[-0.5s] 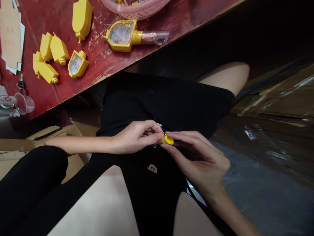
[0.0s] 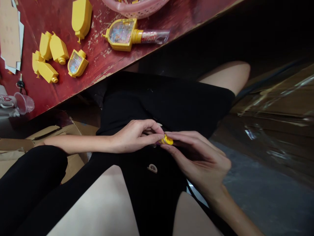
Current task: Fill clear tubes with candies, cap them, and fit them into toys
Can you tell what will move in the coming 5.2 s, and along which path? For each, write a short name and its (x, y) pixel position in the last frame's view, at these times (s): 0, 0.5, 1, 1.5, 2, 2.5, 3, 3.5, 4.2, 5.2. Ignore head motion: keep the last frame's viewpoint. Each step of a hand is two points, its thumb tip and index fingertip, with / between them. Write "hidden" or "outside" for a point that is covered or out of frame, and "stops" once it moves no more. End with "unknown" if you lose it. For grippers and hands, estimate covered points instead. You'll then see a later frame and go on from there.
left hand: (171, 139)/(162, 139) (165, 138)/(161, 140) (170, 141)/(161, 140) (165, 138)/(161, 140) (166, 140)/(160, 140) (163, 139)/(159, 140) (164, 140)/(160, 140) (163, 139)/(160, 140) stops

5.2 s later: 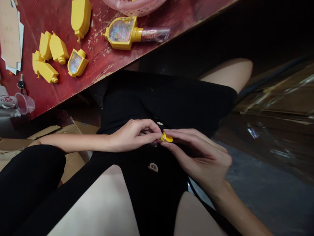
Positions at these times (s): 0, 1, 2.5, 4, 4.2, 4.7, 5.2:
clear candy tube with yellow cap: (164, 138) (190, 120) (177, 127) (173, 88) (183, 58) (167, 27) (118, 1)
left hand: (166, 137)/(160, 138) (191, 123)/(192, 115) (179, 132)/(189, 122) (194, 72)/(177, 77) (190, 48)/(173, 56) (162, 7)/(161, 22) (101, 12)/(122, 28)
right hand: (164, 142)/(164, 136) (195, 124)/(205, 112) (185, 129)/(189, 128) (213, 69)/(201, 84) (232, 65)/(216, 76) (205, 20)/(202, 14) (120, 21)/(125, 14)

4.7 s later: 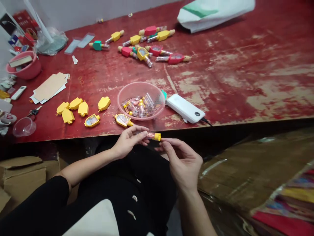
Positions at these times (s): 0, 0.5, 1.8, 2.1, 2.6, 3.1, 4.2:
clear candy tube with yellow cap: (151, 136) (134, 117) (159, 160) (156, 173) (145, 184) (145, 168) hidden
yellow toy shell: (104, 104) (104, 104) (133, 155) (133, 164) (127, 176) (125, 162) (112, 145)
left hand: (151, 134)/(149, 131) (129, 121)/(132, 123) (145, 163)/(140, 157) (145, 173)/(139, 168) (138, 186)/(134, 180) (130, 175)/(129, 166) (110, 149)/(110, 143)
right hand: (163, 141)/(162, 138) (134, 123)/(135, 120) (156, 165)/(149, 152) (156, 176)/(148, 164) (150, 190)/(139, 178) (137, 171)/(136, 166) (112, 134)/(121, 146)

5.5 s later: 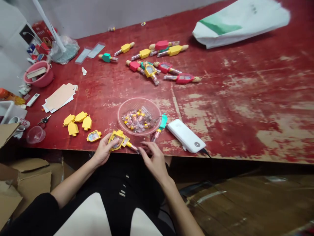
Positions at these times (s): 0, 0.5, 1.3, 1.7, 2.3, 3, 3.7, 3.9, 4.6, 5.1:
yellow toy shell: (116, 140) (108, 148) (103, 144) (106, 141) (114, 130) (110, 125) stops
green toy with candy tube: (162, 123) (161, 119) (278, 150) (240, 153) (206, 151) (167, 124) (168, 124) (169, 124) (166, 125) (163, 124)
left hand: (120, 139)/(119, 135) (111, 146)/(109, 141) (106, 143)/(105, 138) (109, 141)/(109, 136) (116, 128)/(118, 123) (110, 127)/(113, 119) stops
right hand: (141, 148)/(140, 144) (154, 129)/(160, 128) (231, 179)/(217, 155) (213, 171)/(204, 156) (194, 165)/(183, 153) (158, 131)/(154, 127) (159, 131)/(155, 128) (162, 131)/(155, 127) (159, 131)/(154, 128) (157, 131)/(152, 128)

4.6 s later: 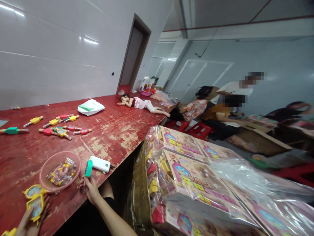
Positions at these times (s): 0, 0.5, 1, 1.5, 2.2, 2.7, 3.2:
green toy with candy tube: (89, 169) (87, 169) (85, 171) (82, 173) (88, 173) (84, 214) (86, 224)
right hand: (86, 177)/(83, 177) (84, 178)/(82, 178) (82, 179)/(81, 179) (80, 180)/(79, 180) (89, 175)/(86, 174) (88, 220)/(80, 211) (89, 235)/(87, 205)

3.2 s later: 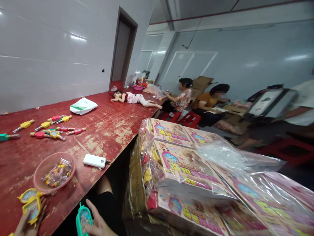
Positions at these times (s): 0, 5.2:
right hand: (87, 231)/(85, 203) outside/(82, 206)

